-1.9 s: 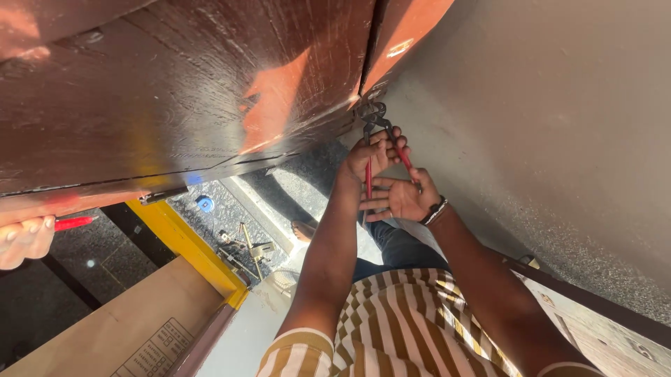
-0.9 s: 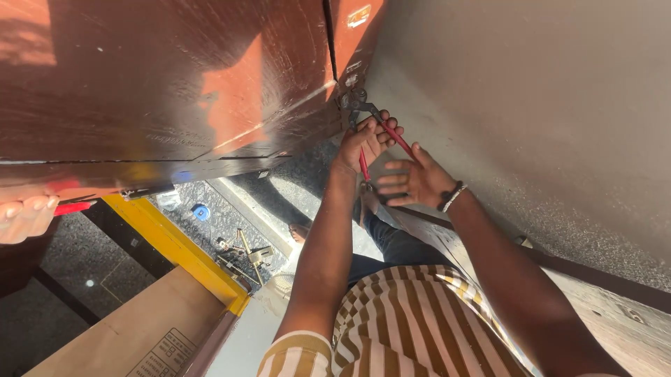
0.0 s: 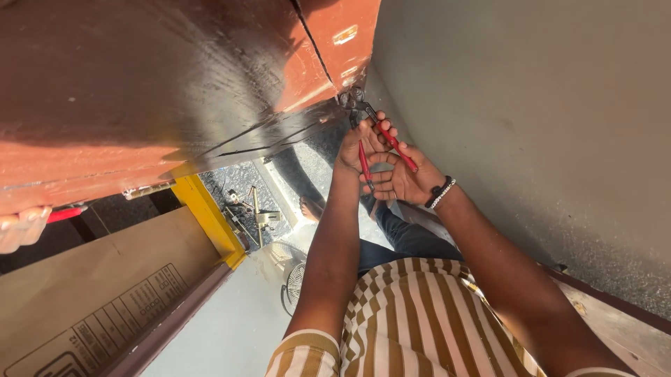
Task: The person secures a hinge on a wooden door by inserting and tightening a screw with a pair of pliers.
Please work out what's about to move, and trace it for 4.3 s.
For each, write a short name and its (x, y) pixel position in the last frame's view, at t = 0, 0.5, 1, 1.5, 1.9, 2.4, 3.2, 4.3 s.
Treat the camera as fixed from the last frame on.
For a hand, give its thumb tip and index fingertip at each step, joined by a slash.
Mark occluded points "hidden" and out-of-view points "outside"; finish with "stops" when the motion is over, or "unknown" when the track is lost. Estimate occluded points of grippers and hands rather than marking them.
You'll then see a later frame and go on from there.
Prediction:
red-handled pincer pliers: (370, 132) (355, 117) (339, 100) (334, 98) (331, 103) (335, 110) (335, 122) (336, 119)
left hand: (362, 124)/(381, 117) (369, 108)/(369, 114) (342, 97)/(338, 106) (347, 100)/(338, 105) (351, 102)/(328, 102) (347, 107)/(346, 98) (342, 112)/(351, 110) (347, 103)/(343, 106)
right hand: (402, 138)/(369, 160) (360, 151)/(357, 151) (359, 125)/(345, 130) (359, 131)/(349, 135) (345, 137)/(346, 137) (332, 143)/(333, 145) (352, 134)/(323, 160) (342, 140)/(344, 142)

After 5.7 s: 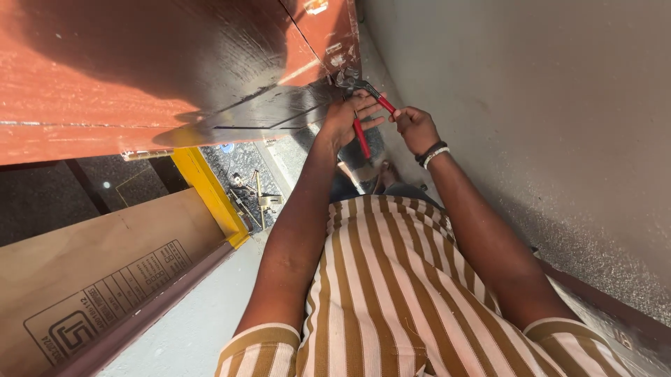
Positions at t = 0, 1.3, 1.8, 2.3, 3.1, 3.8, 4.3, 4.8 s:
red-handled pincer pliers: (362, 107) (419, 157) (394, 120) (386, 103) (385, 100) (407, 100) (414, 106) (415, 106)
reddish-brown wooden door: (173, 71) (173, 71) (173, 71) (173, 71) (173, 71) (259, 2) (259, 68) (270, 93)
left hand: (358, 97)/(368, 94) (422, 136)/(423, 142) (426, 99)/(409, 109) (400, 91)/(399, 87) (411, 78)/(387, 87) (418, 86)/(416, 81) (425, 94)/(422, 90) (427, 94)/(424, 91)
right hand: (396, 112)/(391, 124) (438, 175)/(412, 185) (394, 145)/(393, 140) (435, 97)/(402, 128) (389, 133)/(397, 123) (436, 21)/(418, 26) (407, 25)/(386, 41) (417, 18)/(393, 52)

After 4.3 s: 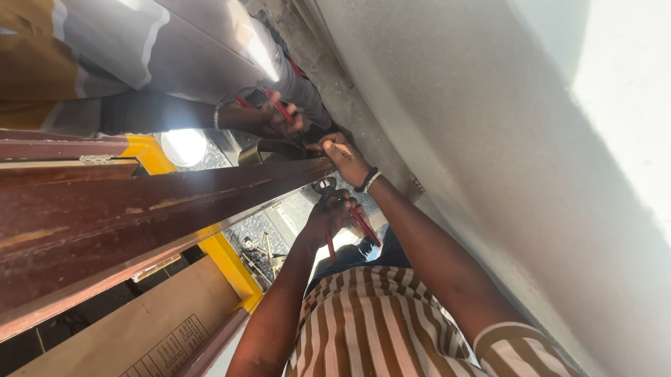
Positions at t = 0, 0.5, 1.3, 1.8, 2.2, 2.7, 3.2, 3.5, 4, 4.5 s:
red-handled pincer pliers: (339, 214) (336, 217) (332, 226) (324, 229) (315, 211) (308, 226) (312, 201) (306, 194) (316, 201) (321, 221)
reddish-brown wooden door: (147, 215) (145, 249) (138, 283) (79, 196) stops
left hand: (348, 203)/(348, 197) (347, 208)/(346, 202) (339, 217)/(342, 210) (324, 221)/(328, 207) (306, 207)/(309, 204) (298, 228)/(296, 235) (299, 212)/(302, 209) (302, 207)/(305, 207) (296, 214)/(296, 215) (298, 236)/(298, 232)
right hand: (326, 142)/(314, 149) (325, 146)/(316, 164) (332, 165)/(329, 159) (334, 234)/(333, 236) (329, 226)/(327, 227) (320, 237)/(322, 240) (324, 220)/(324, 219) (312, 217)/(310, 216) (333, 222)/(339, 220) (339, 233)/(346, 231)

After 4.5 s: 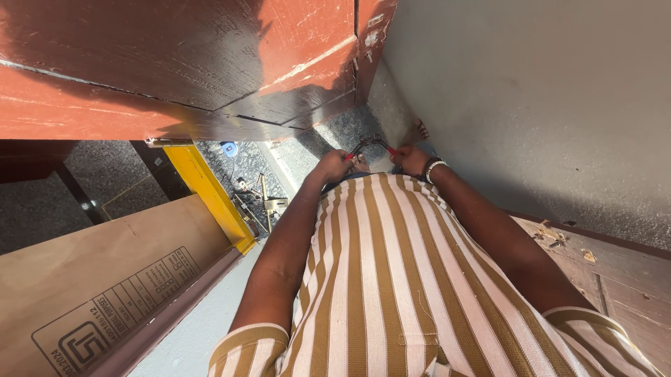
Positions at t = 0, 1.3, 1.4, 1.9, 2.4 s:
red-handled pincer pliers: (372, 148) (387, 135) (386, 138) (402, 130) (433, 84)
reddish-brown wooden door: (194, 68) (179, 59) (183, 61) (205, 49) (247, 80)
left hand: (352, 161)/(349, 161) (349, 62)/(357, 65) (353, 68)/(357, 71) (359, 97)/(360, 100) (388, 117)/(390, 121)
right hand: (392, 158)/(394, 159) (407, 150)/(405, 150) (406, 152)/(405, 152) (416, 143)/(414, 141) (444, 94)/(441, 86)

